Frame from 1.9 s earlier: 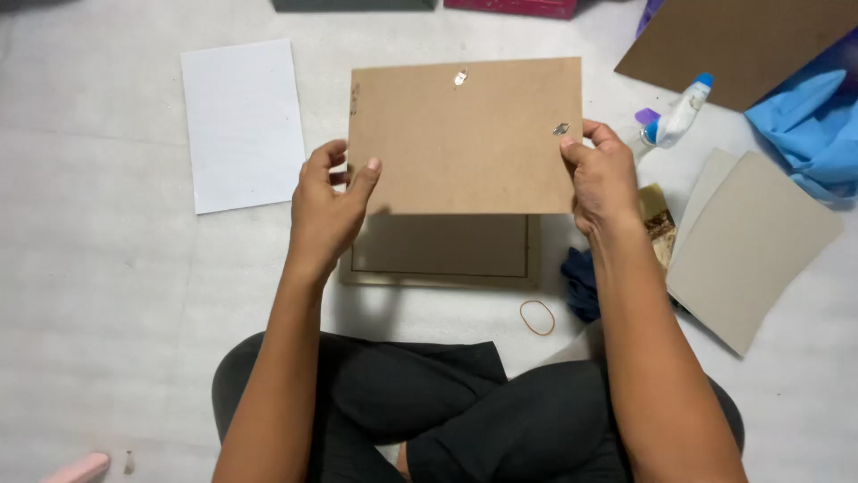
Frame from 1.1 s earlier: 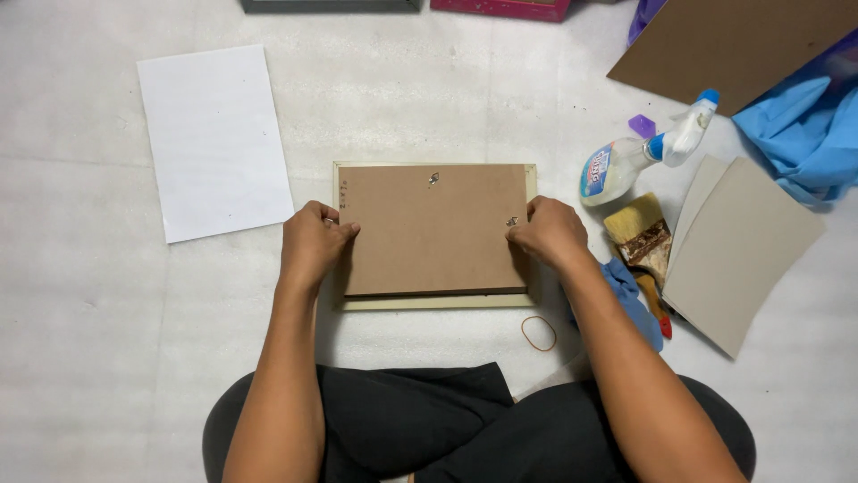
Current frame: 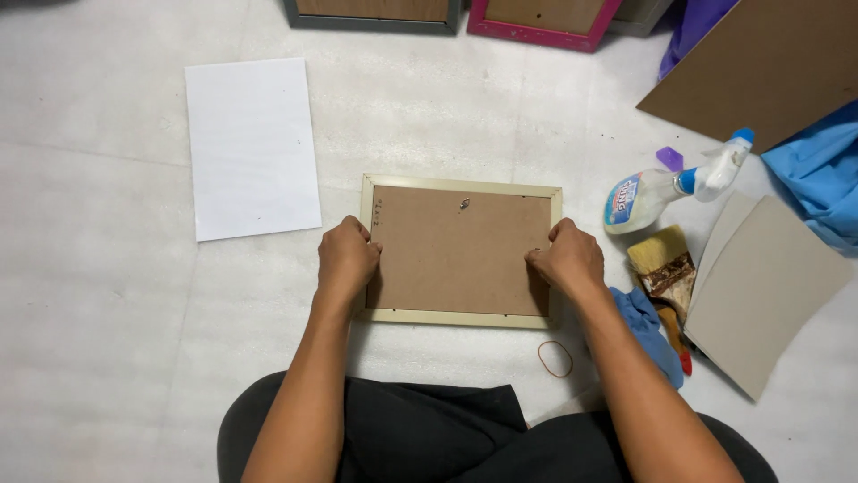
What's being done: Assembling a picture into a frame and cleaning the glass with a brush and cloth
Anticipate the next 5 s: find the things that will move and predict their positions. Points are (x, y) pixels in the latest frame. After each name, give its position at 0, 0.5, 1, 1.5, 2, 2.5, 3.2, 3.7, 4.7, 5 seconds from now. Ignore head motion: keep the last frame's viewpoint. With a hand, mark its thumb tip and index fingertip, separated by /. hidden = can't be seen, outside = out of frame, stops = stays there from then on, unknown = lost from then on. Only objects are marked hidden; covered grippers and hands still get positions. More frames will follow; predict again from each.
brown backing board with metal hangers: (460, 251) (457, 250) (457, 248) (459, 246) (448, 256) (455, 252) (456, 214) (482, 222) (496, 211) (494, 217)
cream picture frame: (460, 252) (457, 251) (457, 249) (459, 247) (448, 257) (454, 253) (456, 217) (479, 223) (495, 213) (494, 218)
left hand: (377, 250)/(367, 245) (385, 227)/(367, 200) (383, 229)/(338, 194) (395, 221)/(361, 187) (354, 189)/(348, 197) (371, 197)/(356, 199) (353, 194)/(348, 206) (402, 269)/(392, 274) (428, 272)/(411, 277) (428, 259)/(415, 264)
right hand: (537, 256)/(554, 242) (528, 254)/(536, 231) (531, 233)/(537, 208) (543, 268)/(578, 259) (542, 258)/(566, 267) (544, 254)/(565, 265) (512, 238)/(526, 253) (520, 233)/(560, 202) (433, 296)/(479, 236) (423, 299)/(465, 239)

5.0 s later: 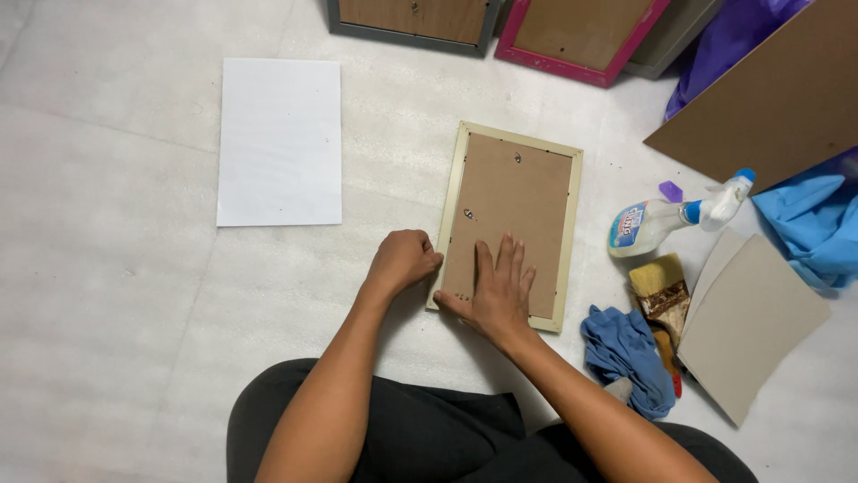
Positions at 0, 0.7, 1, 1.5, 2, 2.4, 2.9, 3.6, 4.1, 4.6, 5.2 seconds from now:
brown backing board with metal hangers: (507, 224) (512, 220) (512, 220) (511, 222) (511, 223) (513, 221) (509, 221) (483, 245) (461, 253) (467, 265) (469, 284)
cream picture frame: (507, 225) (506, 224) (509, 222) (508, 224) (509, 223) (510, 223) (508, 222) (480, 247) (459, 253) (467, 265) (469, 284)
left hand: (440, 260)/(426, 265) (456, 243)/(433, 237) (454, 234)/(439, 238) (448, 223)/(437, 237) (447, 233)/(439, 232) (448, 233)/(439, 231) (449, 242)/(433, 246) (431, 215)/(408, 219) (427, 209)/(408, 213) (443, 216)/(427, 210) (447, 224)/(440, 224)
right hand: (434, 297)/(478, 244) (441, 297)/(474, 229) (441, 297)/(471, 233) (444, 299)/(468, 236) (441, 296)/(469, 237) (438, 291)/(468, 238) (515, 243)/(544, 220) (508, 269)/(541, 273) (508, 292)/(531, 293) (558, 248)/(553, 236) (547, 249)/(556, 220)

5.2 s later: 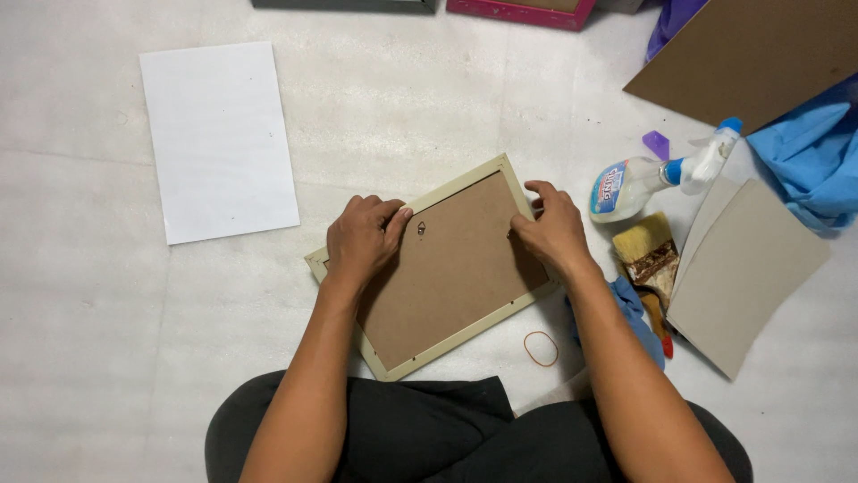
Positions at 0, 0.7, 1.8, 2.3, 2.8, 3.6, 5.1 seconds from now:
brown backing board with metal hangers: (438, 268) (438, 275) (447, 270) (439, 252) (440, 232) (440, 235) (437, 243)
cream picture frame: (438, 268) (438, 275) (447, 270) (439, 252) (440, 233) (440, 235) (437, 244)
left hand: (407, 209)/(402, 208) (411, 216)/(406, 212) (342, 256)/(311, 262) (363, 228)/(326, 235) (348, 228)/(331, 208) (348, 251)/(344, 258) (346, 238)/(337, 247)
right hand: (518, 223)/(528, 191) (515, 205)/(521, 192) (515, 231)/(527, 206) (522, 222)/(531, 199) (527, 218)/(542, 190) (547, 250)/(535, 215) (562, 232)/(557, 215)

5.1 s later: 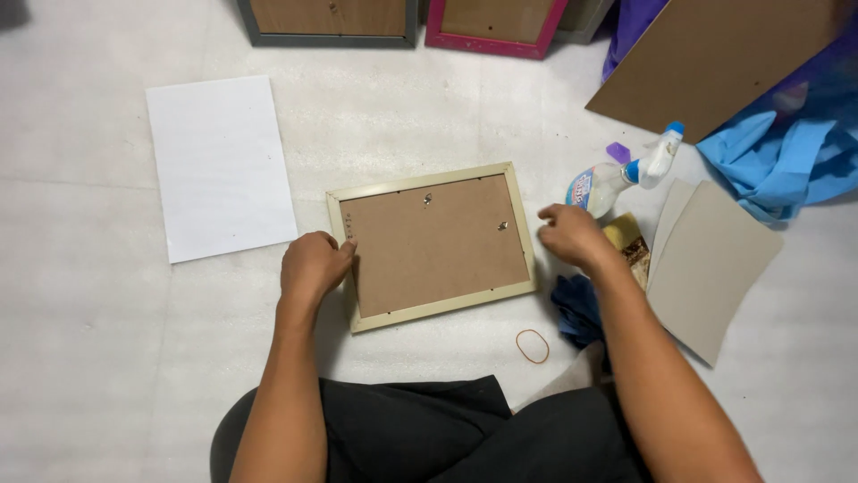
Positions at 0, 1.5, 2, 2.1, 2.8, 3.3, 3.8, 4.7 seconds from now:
wide paintbrush with green-tipped handle: (631, 248) (626, 269) (620, 290) (605, 293) (466, 224) (428, 289) (407, 279) (448, 223)
left hand: (348, 251)/(338, 260) (352, 232)/(327, 226) (346, 225)/(317, 214) (345, 225)/(315, 215) (340, 222)/(310, 208) (342, 221)/(314, 207) (347, 223)/(320, 209) (374, 241)/(317, 180)
right hand: (546, 237)/(540, 223) (630, 296)/(646, 279) (643, 302)/(632, 274) (621, 300)/(615, 273) (496, 300)/(462, 216) (436, 284)/(431, 281) (419, 281)/(410, 268) (446, 207)/(444, 204)

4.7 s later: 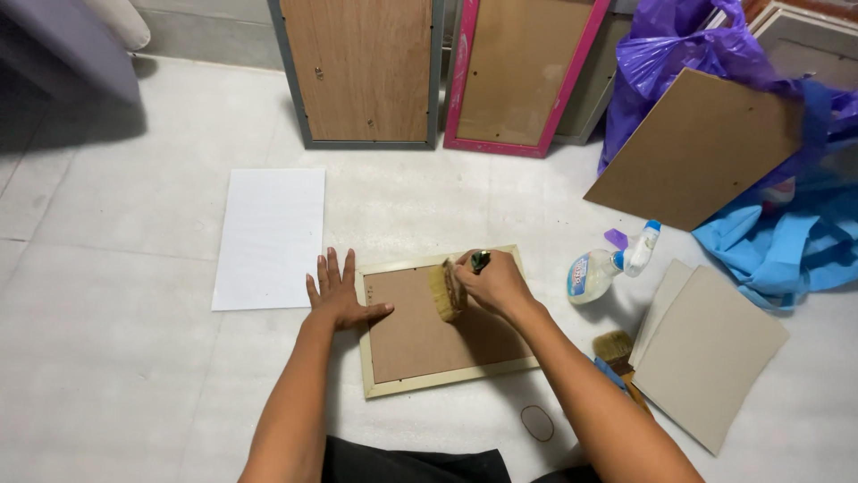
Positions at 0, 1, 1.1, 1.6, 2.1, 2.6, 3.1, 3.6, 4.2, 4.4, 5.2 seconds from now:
wide paintbrush with green-tipped handle: (456, 283) (407, 306) (403, 346) (393, 252) (526, 286) (461, 293) (526, 258) (403, 279) (535, 343) (527, 271) (509, 292)
left hand: (395, 304)/(350, 251) (380, 292)/(351, 268) (378, 287)/(350, 267) (393, 309)/(352, 263) (396, 331)/(353, 262) (396, 332)/(354, 262) (394, 330)/(352, 262) (394, 333)/(353, 263) (396, 332)/(353, 263) (396, 330)/(354, 262) (381, 291)/(351, 264)
right hand: (457, 272)/(456, 270) (409, 290)/(414, 293) (404, 327)/(413, 330) (389, 250)/(390, 244) (532, 280)/(529, 276) (469, 286)/(467, 283) (525, 250)/(526, 250) (405, 270)/(406, 267) (532, 336)/(530, 332) (531, 268)/(527, 258) (517, 281)/(515, 276)

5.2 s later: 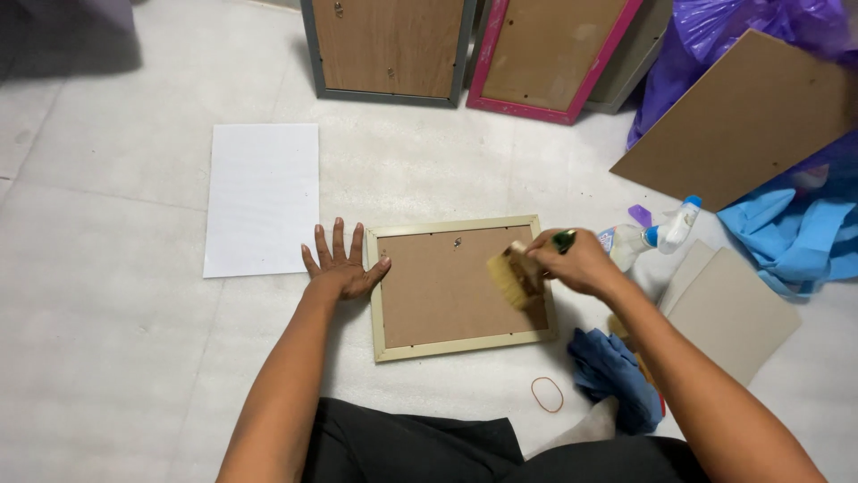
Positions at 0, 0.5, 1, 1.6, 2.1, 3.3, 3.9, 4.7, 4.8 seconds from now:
brown backing board with metal hangers: (460, 286) (460, 286) (460, 286) (460, 286) (460, 286) (456, 288) (461, 275) (481, 262) (483, 261)
cream picture frame: (460, 287) (460, 287) (460, 287) (460, 287) (460, 287) (456, 289) (461, 276) (482, 269) (483, 268)
wide paintbrush with green-tipped handle: (526, 268) (434, 260) (540, 235) (600, 300) (604, 345) (644, 324) stops
left hand: (388, 257)/(358, 227) (400, 298)/(359, 222) (402, 297)/(361, 224) (403, 297)/(361, 222) (402, 297)/(357, 222) (385, 265)/(358, 269) (393, 252)/(366, 255) (342, 250)/(379, 238) (346, 275)/(386, 239)
right hand: (534, 258)/(532, 252) (432, 252)/(431, 247) (537, 224)/(536, 218) (581, 242)/(576, 272) (565, 281)/(573, 262) (527, 277)/(544, 272) (536, 271)/(543, 261) (593, 253)/(576, 232) (596, 256)/(576, 231)

